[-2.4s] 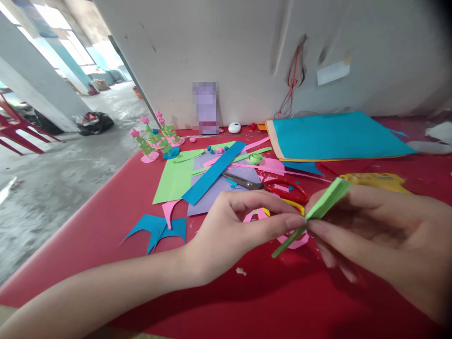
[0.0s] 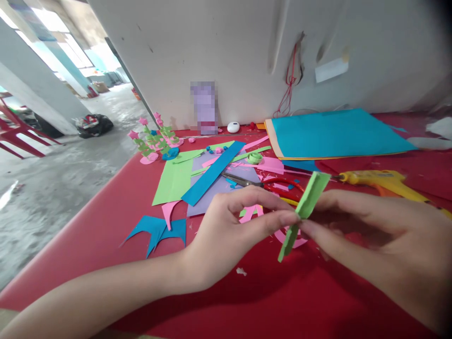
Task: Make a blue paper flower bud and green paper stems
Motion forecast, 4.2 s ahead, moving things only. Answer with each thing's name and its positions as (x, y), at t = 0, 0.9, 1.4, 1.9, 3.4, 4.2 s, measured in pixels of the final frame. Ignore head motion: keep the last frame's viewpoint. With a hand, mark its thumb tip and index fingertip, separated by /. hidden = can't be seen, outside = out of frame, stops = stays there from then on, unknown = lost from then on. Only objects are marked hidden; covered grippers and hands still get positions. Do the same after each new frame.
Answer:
green paper strip: (303, 212) (307, 204) (307, 207) (305, 207) (312, 202) (312, 205)
left hand: (298, 216)/(301, 222) (297, 218)/(303, 217) (297, 223)/(301, 222) (295, 219)/(296, 221) (290, 213)/(299, 225) (297, 222)/(306, 232)
right hand: (299, 223)/(304, 231) (300, 219)/(297, 218) (295, 218)/(289, 213) (297, 225)/(286, 217) (302, 225)/(307, 234) (297, 221)/(296, 222)

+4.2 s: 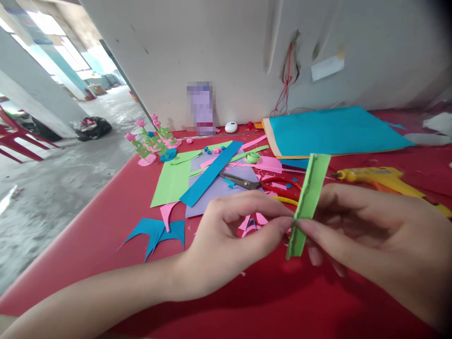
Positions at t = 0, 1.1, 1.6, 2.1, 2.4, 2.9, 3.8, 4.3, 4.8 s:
green paper strip: (307, 204) (301, 204) (297, 200) (303, 187) (301, 199) (304, 196) (315, 206) stops
left hand: (292, 222)/(301, 231) (294, 232)/(298, 231) (290, 217)/(292, 219) (291, 219)/(296, 224) (294, 229)/(284, 230) (290, 233)/(282, 259) (298, 224)/(292, 227) (299, 227)/(302, 236) (297, 226)/(302, 233)
right hand: (293, 221)/(291, 221) (299, 226)/(299, 225) (289, 221)/(291, 227) (294, 215)/(292, 218) (293, 228)/(297, 235) (295, 221)/(289, 227) (293, 226)/(284, 220) (301, 226)/(304, 228) (295, 224)/(307, 233)

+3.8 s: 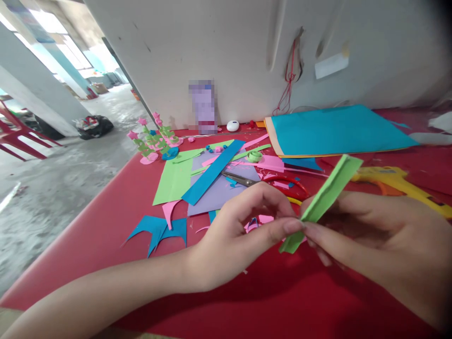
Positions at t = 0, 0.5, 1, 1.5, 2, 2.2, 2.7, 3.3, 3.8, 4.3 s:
green paper strip: (320, 204) (324, 200) (320, 201) (300, 195) (312, 186) (302, 186) (304, 188) (303, 191) (299, 196) (295, 189)
left hand: (302, 222)/(297, 225) (304, 226)/(307, 235) (301, 224)/(306, 232) (295, 211)/(288, 223) (295, 211)/(302, 221) (297, 216)/(303, 223) (303, 221)/(307, 223) (296, 225)/(300, 228) (301, 227)/(309, 228) (294, 214)/(293, 222)
right hand: (298, 225)/(288, 218) (306, 224)/(309, 226) (299, 223)/(311, 232) (292, 228)/(286, 232) (300, 218)/(303, 230) (301, 220)/(303, 235) (302, 216)/(300, 234) (302, 218)/(305, 240) (300, 221)/(300, 238) (294, 219)/(298, 241)

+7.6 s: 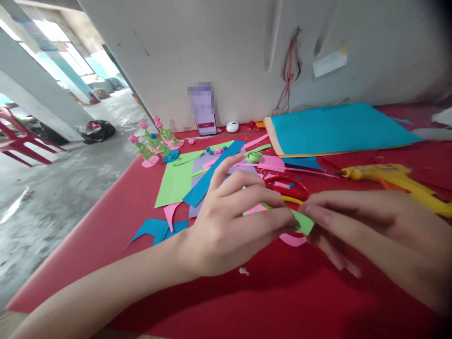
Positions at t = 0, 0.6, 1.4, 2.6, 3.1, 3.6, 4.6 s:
green paper strip: (291, 217) (291, 214) (293, 217) (296, 223) (296, 217) (280, 211) (278, 245)
left hand: (286, 216)/(290, 224) (283, 213)/(292, 225) (287, 219)/(291, 228) (278, 207)/(291, 221) (280, 212)/(287, 221) (292, 217)/(286, 212) (300, 222)/(297, 229)

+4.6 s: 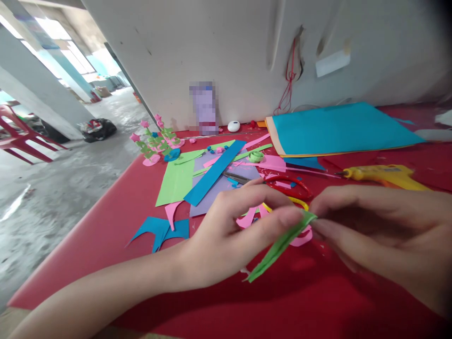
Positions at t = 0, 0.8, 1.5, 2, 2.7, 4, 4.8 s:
green paper strip: (281, 245) (292, 267) (282, 252) (309, 267) (311, 186) (309, 189) (302, 177)
left hand: (304, 221)/(301, 228) (314, 235)/(302, 248) (307, 239)/(294, 240) (296, 245)/(291, 275) (289, 221)/(297, 241) (307, 242)/(299, 247) (298, 227)/(295, 234)
right hand: (305, 225)/(308, 224) (307, 233)/(309, 239) (308, 249)/(312, 232) (295, 233)/(297, 259) (304, 225)/(300, 226) (299, 234)/(293, 227) (301, 226)/(300, 216)

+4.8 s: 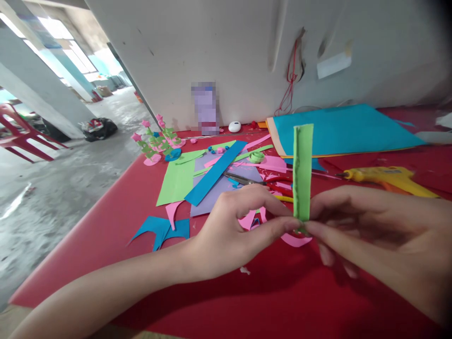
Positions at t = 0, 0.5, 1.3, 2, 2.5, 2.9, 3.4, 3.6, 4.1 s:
green paper strip: (302, 178) (298, 174) (298, 170) (305, 172) (317, 174) (314, 183) (318, 186) (320, 188) (324, 179)
left hand: (298, 227)/(295, 234) (300, 225)/(305, 232) (299, 228)/(309, 229) (303, 229)/(303, 233) (294, 230)/(291, 235) (304, 235)/(300, 244) (303, 229)/(301, 235) (306, 232)/(302, 233) (303, 227)/(305, 236)
right hand: (301, 227)/(301, 216) (303, 226)/(304, 224) (306, 227)/(307, 218) (300, 222)/(303, 222) (302, 232)/(295, 214) (303, 226)/(307, 229) (300, 229)/(304, 237) (304, 230)/(308, 240) (303, 231)/(303, 233)

